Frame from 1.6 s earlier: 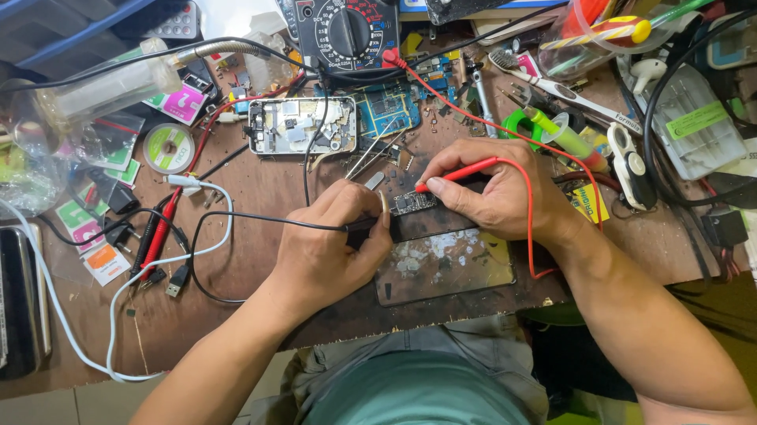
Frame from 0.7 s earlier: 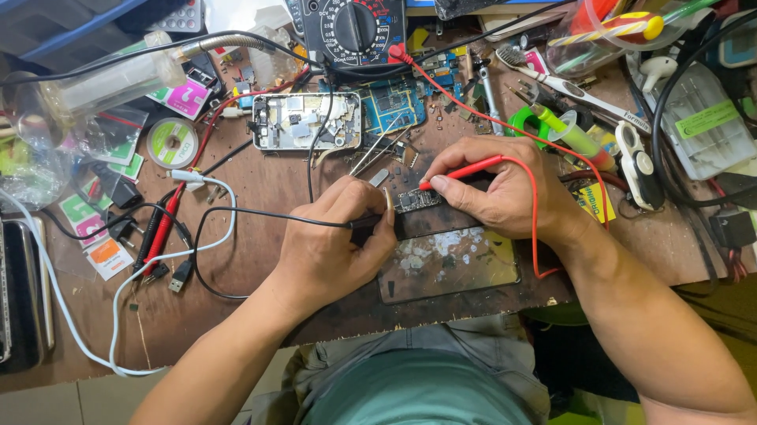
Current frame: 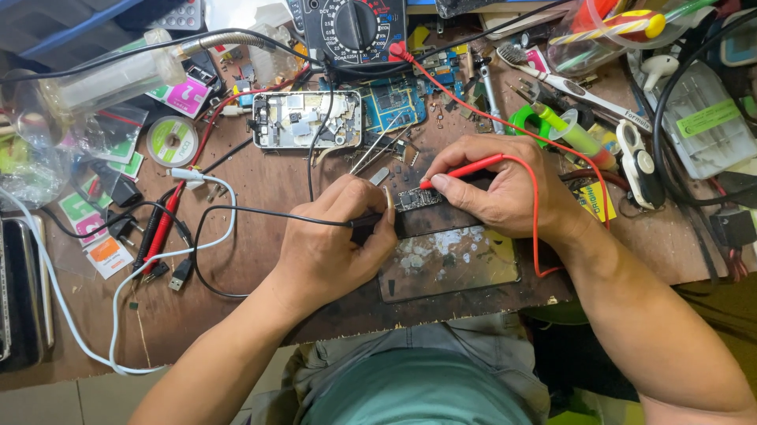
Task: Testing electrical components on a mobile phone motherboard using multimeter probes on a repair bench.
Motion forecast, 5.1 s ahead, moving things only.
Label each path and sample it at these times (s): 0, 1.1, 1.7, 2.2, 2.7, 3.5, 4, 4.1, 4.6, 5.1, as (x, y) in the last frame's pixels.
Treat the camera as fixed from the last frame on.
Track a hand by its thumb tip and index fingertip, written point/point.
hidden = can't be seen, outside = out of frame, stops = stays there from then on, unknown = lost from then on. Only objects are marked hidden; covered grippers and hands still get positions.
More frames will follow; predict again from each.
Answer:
red multimeter probe: (464, 170) (495, 169) (490, 176) stops
right hand: (431, 181)/(429, 178) (462, 175)/(462, 178) (457, 182)/(456, 185) stops

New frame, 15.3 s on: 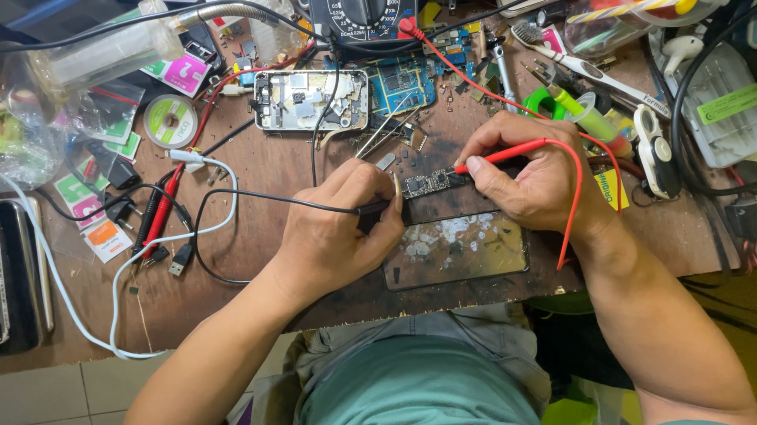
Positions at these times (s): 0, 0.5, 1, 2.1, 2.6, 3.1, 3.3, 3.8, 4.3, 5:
red multimeter probe: (500, 156) (501, 158) (500, 157) (494, 166) stops
right hand: (468, 161)/(465, 162) (468, 164)/(464, 166) (466, 163)/(464, 164) (460, 171)/(460, 173) stops

